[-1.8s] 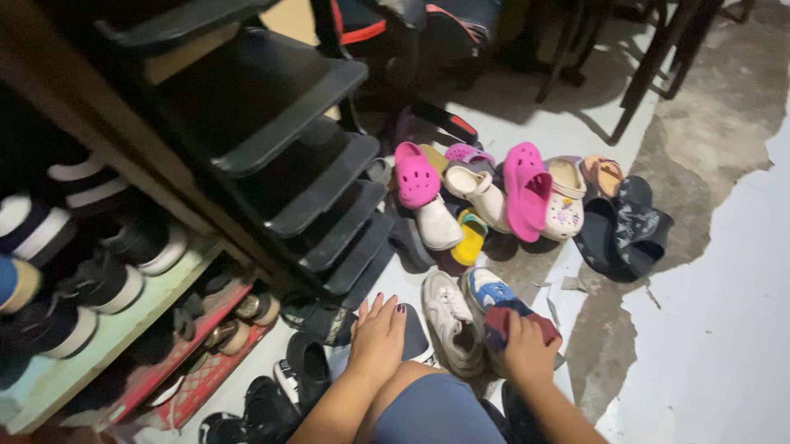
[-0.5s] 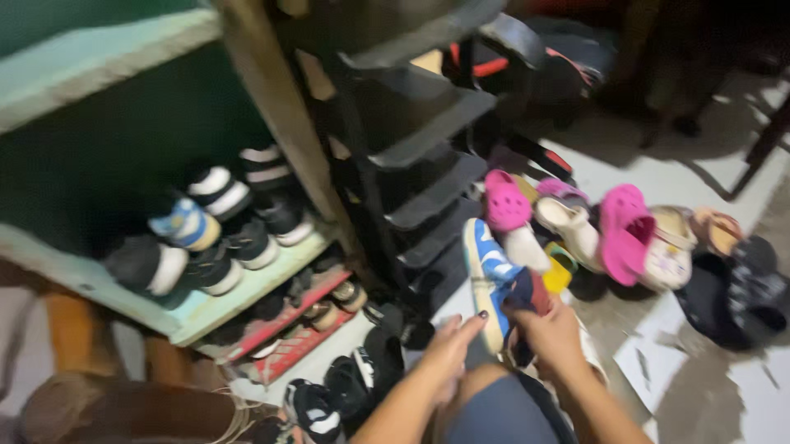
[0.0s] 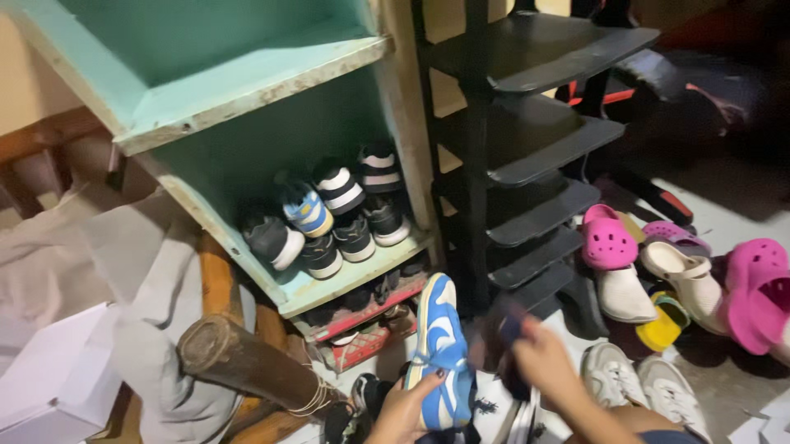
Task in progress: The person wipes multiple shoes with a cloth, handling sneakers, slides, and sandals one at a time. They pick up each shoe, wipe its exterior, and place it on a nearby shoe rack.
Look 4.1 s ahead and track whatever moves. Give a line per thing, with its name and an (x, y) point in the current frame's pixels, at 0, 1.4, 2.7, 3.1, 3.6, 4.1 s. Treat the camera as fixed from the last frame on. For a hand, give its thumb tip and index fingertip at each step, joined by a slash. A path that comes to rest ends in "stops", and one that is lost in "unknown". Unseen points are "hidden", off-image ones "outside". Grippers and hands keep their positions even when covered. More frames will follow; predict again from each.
maroon and navy cloth: (504, 327) (468, 297) (449, 343) (444, 338) (404, 374) (440, 341)
blue and white sneaker: (441, 349) (437, 352) (384, 326) (424, 311) (400, 317) (370, 317)
left hand: (438, 377)/(440, 367) (418, 387)/(428, 373) (377, 350)/(391, 341) (408, 369)/(418, 368) (390, 357)/(416, 358) (354, 346)/(388, 329)
right hand: (511, 345)/(498, 330) (465, 313)/(466, 302) (464, 333)/(456, 369) (431, 383)/(417, 344) (418, 429)/(387, 368) (435, 344)/(442, 307)

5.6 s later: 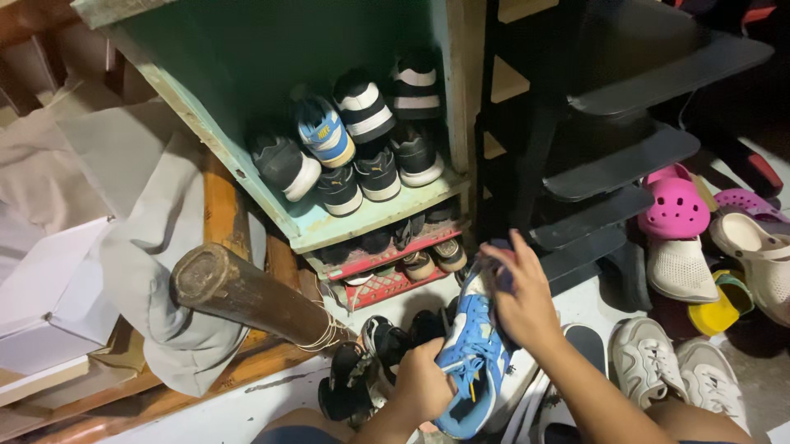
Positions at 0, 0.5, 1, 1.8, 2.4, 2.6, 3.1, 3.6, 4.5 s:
maroon and navy cloth: (499, 265) (467, 290) (446, 313) (437, 318) (269, 124) (255, 115) (262, 127) (263, 141) (513, 247)
blue and white sneaker: (474, 355) (433, 300) (420, 280) (394, 257) (249, 106) (248, 111) (265, 115) (251, 129) (254, 121)
left hand: (457, 366)/(457, 355) (430, 341)/(428, 339) (417, 323)/(423, 320) (405, 305)/(394, 287) (347, 258)/(346, 249) (345, 259)/(342, 248) (341, 259)/(335, 249) (325, 228)/(297, 207) (495, 280)/(482, 237)
right hand: (499, 285)/(485, 246) (469, 312)/(463, 305) (441, 333)/(439, 297) (422, 363)/(424, 315) (252, 164)/(261, 113) (245, 153)/(257, 105) (268, 147)/(276, 132) (283, 153)/(250, 112) (542, 272)/(506, 222)

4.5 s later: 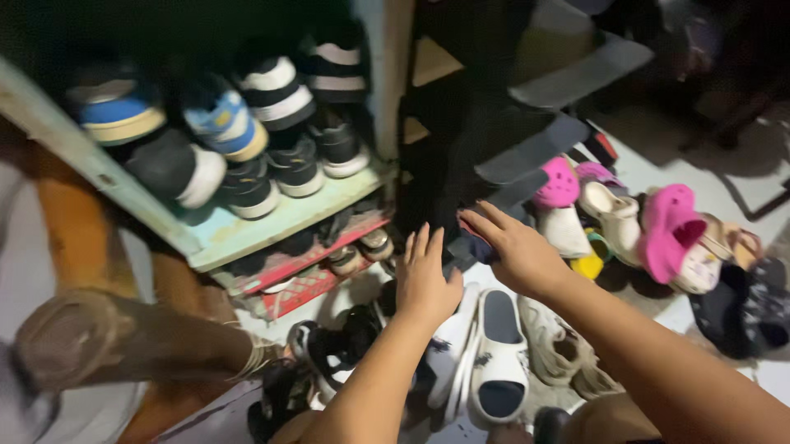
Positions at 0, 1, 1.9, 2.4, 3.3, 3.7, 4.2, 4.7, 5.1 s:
maroon and navy cloth: (473, 237) (556, 361) (572, 266) (448, 375) (435, 266) (459, 235) (504, 227) (483, 232) (499, 229)
white and beige sneaker: (552, 339) (564, 320) (542, 296) (439, 309) (401, 341) (401, 344) (405, 333) (411, 321) (414, 309)
left hand: (457, 272)/(437, 229) (447, 313)/(430, 282) (466, 326)/(470, 327) (376, 339)/(401, 331) (383, 360)/(354, 339) (381, 366)/(358, 348) (375, 359)/(372, 339) (375, 350)/(389, 332) (362, 348)/(388, 331)
right hand: (501, 259)/(464, 212) (578, 362)/(572, 356) (556, 291)/(556, 273) (467, 399)/(460, 368) (434, 283)/(440, 247) (471, 236)/(459, 245) (512, 231)/(487, 251) (485, 241)/(475, 252) (490, 244)/(476, 244)

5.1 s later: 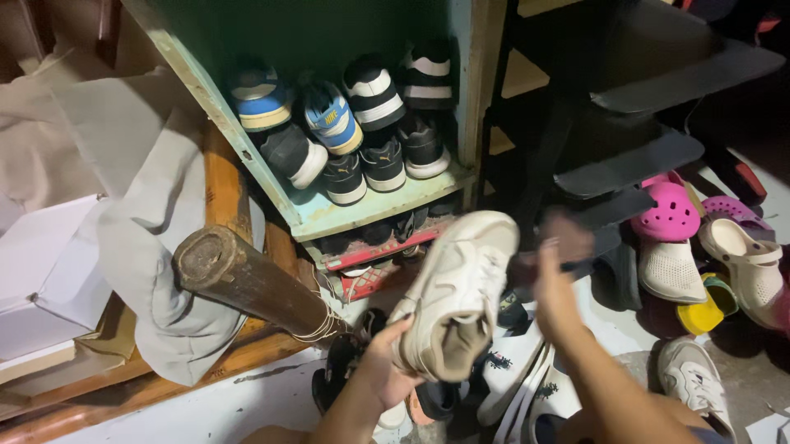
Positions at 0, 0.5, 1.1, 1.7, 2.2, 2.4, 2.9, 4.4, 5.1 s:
maroon and navy cloth: (559, 243) (493, 298) (438, 311) (449, 325) (507, 289) (543, 263) (505, 261) (557, 257) (471, 321)
white and beige sneaker: (457, 296) (441, 281) (430, 273) (411, 274) (451, 290) (471, 302) (473, 316) (491, 331) (425, 270)
left hand: (405, 319)/(432, 313) (398, 310)/(428, 305) (406, 301)/(437, 298) (387, 288)/(423, 277) (412, 310)/(449, 315) (425, 325)/(454, 326) (446, 335)/(452, 321) (455, 346)/(459, 334) (400, 302)/(425, 290)
right hand: (546, 255)/(536, 256) (490, 290)/(455, 288) (434, 353)/(420, 309) (461, 362)/(430, 326) (534, 265)/(502, 267) (560, 246)/(516, 256) (502, 269)/(514, 248) (554, 249)/(544, 257) (457, 325)/(462, 301)

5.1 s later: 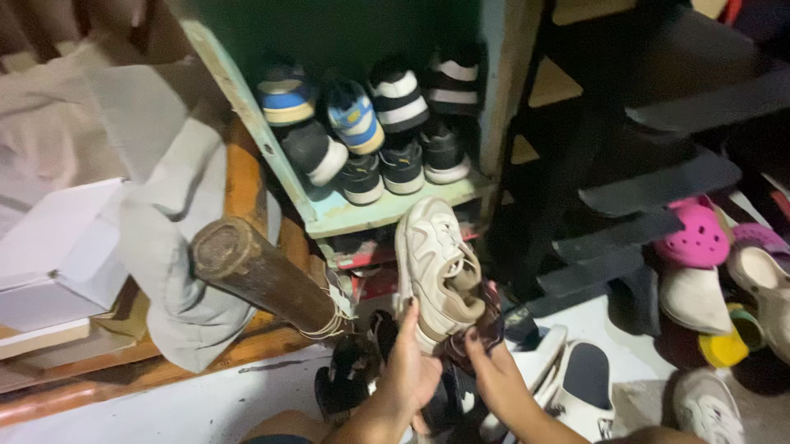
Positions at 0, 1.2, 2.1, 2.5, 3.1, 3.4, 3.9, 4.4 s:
maroon and navy cloth: (483, 327) (380, 69) (356, 80) (438, 154) (663, 334) (664, 443) outside outside
white and beige sneaker: (438, 271) (348, 56) (334, 77) stops
left hand: (412, 303)/(438, 292) (340, 100)/(316, 75) (353, 133)/(328, 107) (428, 189)/(401, 154) (517, 316)/(498, 280) (543, 330)/(522, 295) (581, 347)/(559, 311) (566, 347)/(543, 316)
right hand: (469, 330)/(474, 306) (341, 87)/(383, 36) (338, 78)/(350, 77) (436, 146)/(431, 159) (667, 329)/(660, 345) outside outside outside

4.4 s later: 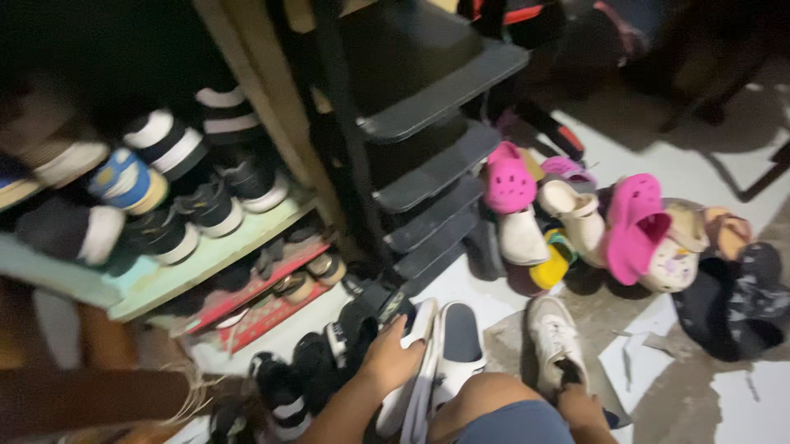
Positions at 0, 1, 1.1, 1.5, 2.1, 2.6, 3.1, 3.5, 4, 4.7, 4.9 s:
maroon and navy cloth: (607, 417) (337, 373) (315, 387) (356, 292) (319, 345) (295, 306) (371, 253) (344, 271) (328, 324) (275, 319) (269, 321)
white and beige sneaker: (557, 348) (342, 333) (325, 329) (264, 366) (257, 366) (264, 380) (278, 366) (273, 351) (228, 346) (223, 352) (238, 353)
left hand: (421, 343)/(400, 316) (320, 346)/(363, 349) (303, 355)/(338, 352) (272, 374)/(289, 367) (271, 394)/(265, 353) (268, 404)/(267, 358) (270, 407)/(276, 361) (256, 383)/(288, 361) (231, 363)/(268, 342) (236, 355)/(264, 333) (246, 355)/(283, 336)
right hand: (555, 402)/(561, 396) (361, 367)/(359, 364) (331, 379)/(335, 379) (389, 275)/(380, 302) (318, 318)/(322, 325) (305, 318)/(306, 276) (359, 259)/(368, 279) (337, 269)/(320, 280) (322, 333)/(306, 344) (279, 350)/(268, 321) (265, 345)/(280, 295)

